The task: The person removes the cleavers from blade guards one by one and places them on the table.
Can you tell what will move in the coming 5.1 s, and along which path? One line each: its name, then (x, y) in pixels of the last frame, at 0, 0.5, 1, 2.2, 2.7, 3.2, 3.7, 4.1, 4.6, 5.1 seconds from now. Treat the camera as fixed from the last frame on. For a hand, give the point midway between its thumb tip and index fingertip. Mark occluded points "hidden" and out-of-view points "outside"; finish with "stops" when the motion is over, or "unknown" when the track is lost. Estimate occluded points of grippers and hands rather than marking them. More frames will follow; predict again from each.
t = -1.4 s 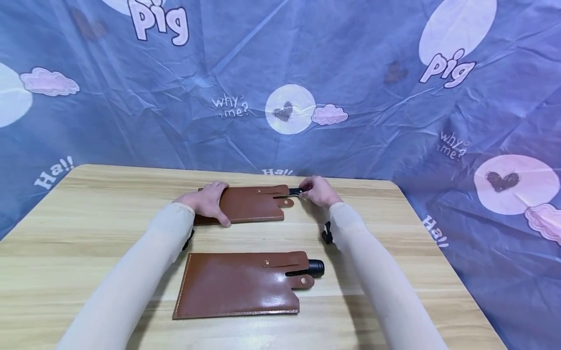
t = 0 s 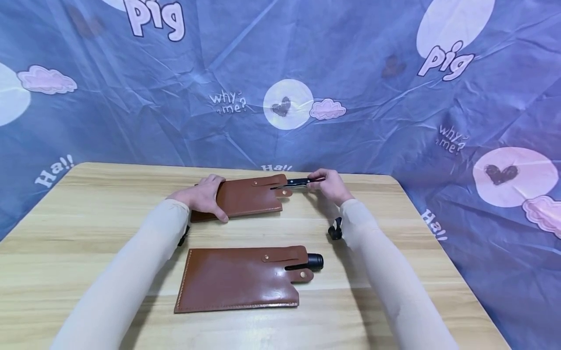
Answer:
brown leather blade guard: (240, 198) (237, 198) (237, 198) (234, 200) (232, 201) (232, 201) (229, 203) stops
silver cleaver with riveted black handle: (295, 183) (294, 182) (294, 182) (291, 184) (290, 185) (287, 190) stops
left hand: (229, 199) (226, 199) (227, 199) (224, 201) (222, 201) (221, 203) (219, 204) stops
right hand: (314, 183) (318, 182) (320, 182) (322, 183) (327, 183) (328, 185) (332, 186) stops

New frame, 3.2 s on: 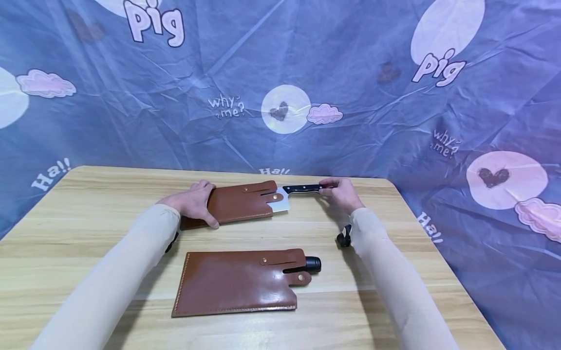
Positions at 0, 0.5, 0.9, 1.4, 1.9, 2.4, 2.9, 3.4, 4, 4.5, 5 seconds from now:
brown leather blade guard: (231, 204) (228, 206) (227, 205) (226, 204) (224, 204) (222, 205) (221, 205) (218, 205) (217, 206) stops
silver cleaver with riveted black handle: (285, 193) (285, 195) (285, 196) (285, 196) (287, 195) (290, 194) (292, 196) (293, 196) (296, 196) (300, 196) (301, 194)
left hand: (219, 206) (217, 206) (216, 206) (215, 206) (213, 206) (212, 206) (211, 206) (208, 206) (206, 207) stops
right hand: (326, 188) (329, 189) (329, 190) (330, 190) (333, 188) (336, 187) (340, 189) (339, 188) (344, 186) (349, 186) (351, 186)

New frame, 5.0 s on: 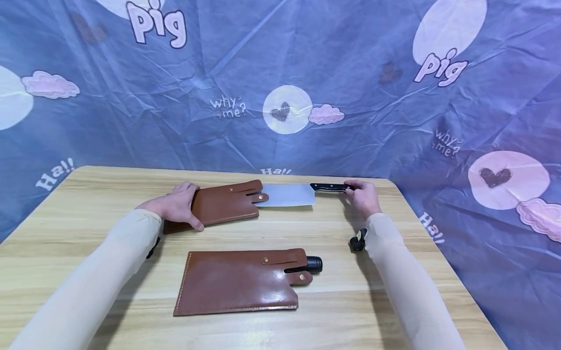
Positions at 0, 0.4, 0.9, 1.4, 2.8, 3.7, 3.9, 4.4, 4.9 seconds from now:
brown leather blade guard: (215, 205) (213, 205) (206, 204) (198, 203) (184, 207) stops
silver cleaver with riveted black handle: (302, 193) (306, 192) (309, 194) (311, 195) (315, 201) stops
left hand: (204, 207) (201, 207) (193, 207) (185, 206) (172, 210) (171, 210) (172, 208) (176, 202) (203, 232)
right hand: (352, 186) (358, 185) (360, 185) (363, 188) (368, 198) (373, 199) (381, 190) (360, 207) (341, 224)

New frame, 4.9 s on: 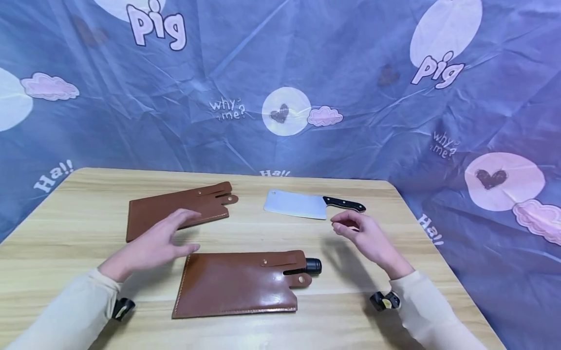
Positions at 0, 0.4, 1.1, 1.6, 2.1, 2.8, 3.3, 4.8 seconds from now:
left hand: (203, 233) (220, 262) (228, 282) (227, 286) (226, 286) (226, 285) (225, 284) (222, 282)
right hand: (340, 225) (326, 242) (314, 258) (315, 266) (315, 266) (317, 264) (319, 264) (324, 260)

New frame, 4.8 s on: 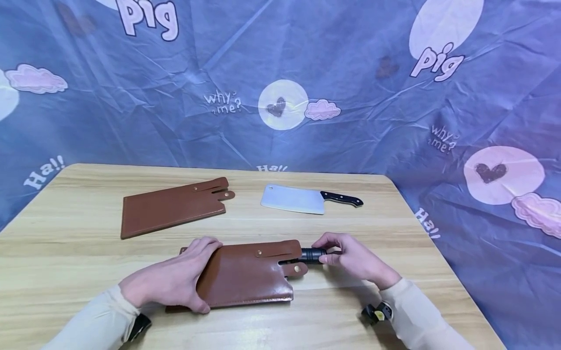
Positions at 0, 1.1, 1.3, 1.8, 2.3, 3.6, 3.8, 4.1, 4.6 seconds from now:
right hand: (323, 256) (325, 254) (326, 254) (327, 253) (329, 253) (335, 251) stops

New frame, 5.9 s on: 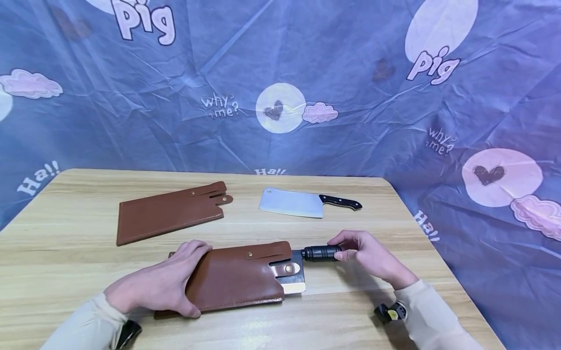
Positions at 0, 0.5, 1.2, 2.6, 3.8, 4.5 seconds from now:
right hand: (338, 253) (338, 251) (340, 252) (342, 247) (347, 243) (348, 241)

